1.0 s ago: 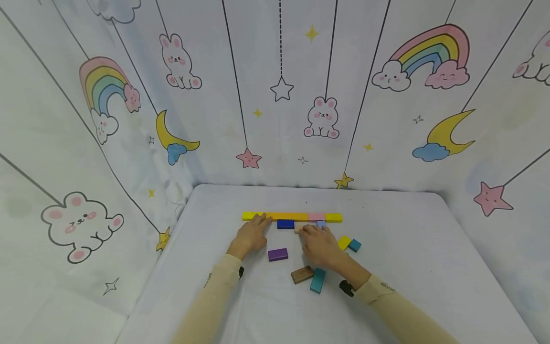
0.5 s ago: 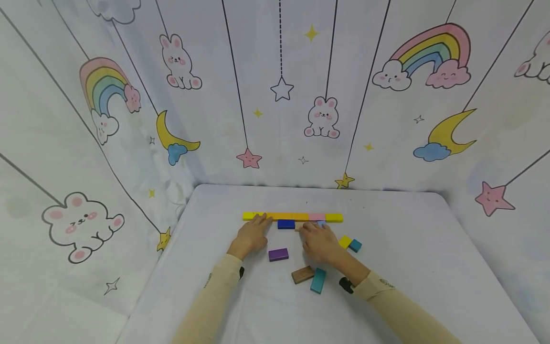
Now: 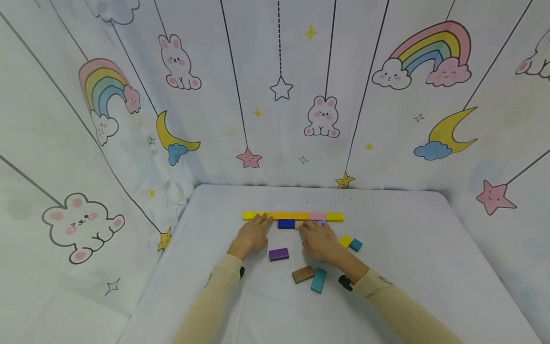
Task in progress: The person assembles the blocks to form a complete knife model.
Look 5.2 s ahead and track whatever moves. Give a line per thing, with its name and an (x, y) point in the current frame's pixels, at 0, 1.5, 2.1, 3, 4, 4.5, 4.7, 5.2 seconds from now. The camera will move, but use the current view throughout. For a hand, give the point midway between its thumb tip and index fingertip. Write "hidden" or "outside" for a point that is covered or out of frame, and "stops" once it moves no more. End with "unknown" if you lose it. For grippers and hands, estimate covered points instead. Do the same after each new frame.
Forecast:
small light blue block: (322, 224) (322, 224) (326, 225) (331, 227) (335, 226) stops
right hand: (302, 235) (304, 233) (313, 233) (326, 241) (322, 248) (325, 247) (331, 248) (333, 249)

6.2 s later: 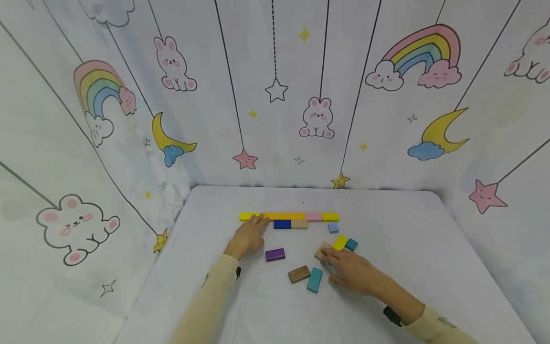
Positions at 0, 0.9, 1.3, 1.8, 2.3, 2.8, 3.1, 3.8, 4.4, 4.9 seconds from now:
light wooden rectangular block: (323, 251) (322, 242) (320, 238) (319, 231) (318, 228) stops
right hand: (326, 270) (324, 258) (321, 253) (318, 246) unknown

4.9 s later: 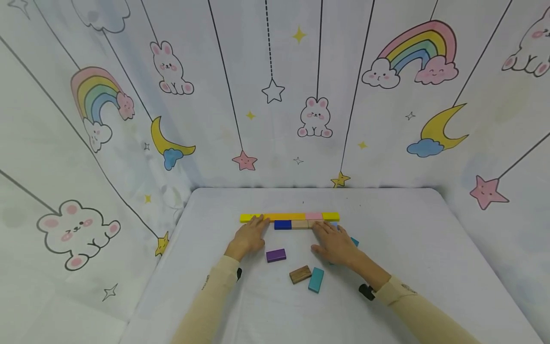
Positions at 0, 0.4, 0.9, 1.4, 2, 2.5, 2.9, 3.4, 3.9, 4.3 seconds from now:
right hand: (316, 237) (329, 234) (335, 237) (332, 237) (331, 235) (331, 234) (333, 233) (339, 244) (345, 252) (345, 252)

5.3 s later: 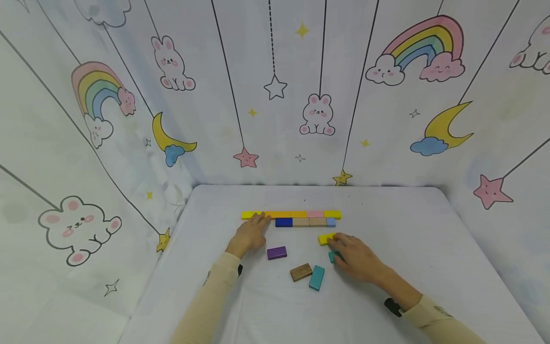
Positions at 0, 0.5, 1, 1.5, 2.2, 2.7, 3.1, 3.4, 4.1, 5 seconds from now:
yellow rectangular block: (327, 239) (321, 239) (320, 239) (316, 240) (305, 239) (299, 236) (295, 234) (292, 232) (288, 230) (284, 229)
right hand: (333, 250) (327, 251) (326, 251) (322, 253) (309, 253) (303, 250) (299, 246) (296, 245) (291, 243) (287, 243)

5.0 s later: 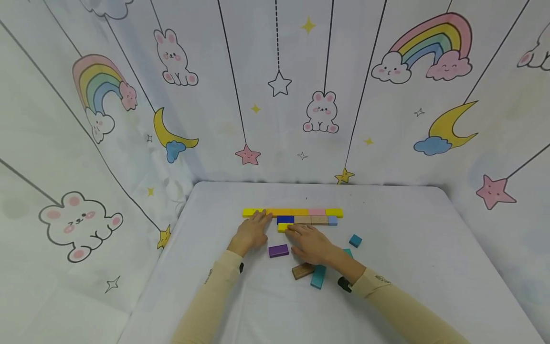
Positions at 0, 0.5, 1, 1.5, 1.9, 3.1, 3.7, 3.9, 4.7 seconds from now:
purple rectangular block: (278, 250) (278, 250) (278, 250) (278, 250) (278, 251) (294, 246) (301, 241) (303, 238) (303, 230)
right hand: (289, 241) (289, 241) (288, 241) (284, 249) (282, 265) (295, 265) (303, 259) (304, 256) (305, 247)

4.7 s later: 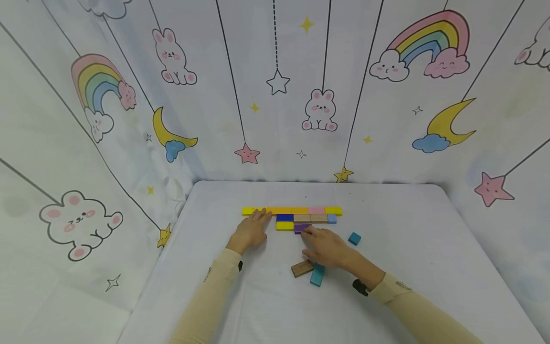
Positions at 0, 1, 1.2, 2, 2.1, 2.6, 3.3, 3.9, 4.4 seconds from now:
dark brown wooden block: (302, 269) (302, 269) (302, 269) (302, 269) (302, 269) (302, 268) (304, 264) (311, 249) (319, 240)
right hand: (304, 245) (303, 242) (303, 243) (304, 270) (304, 274) (305, 285) (307, 280) (315, 263) (320, 253)

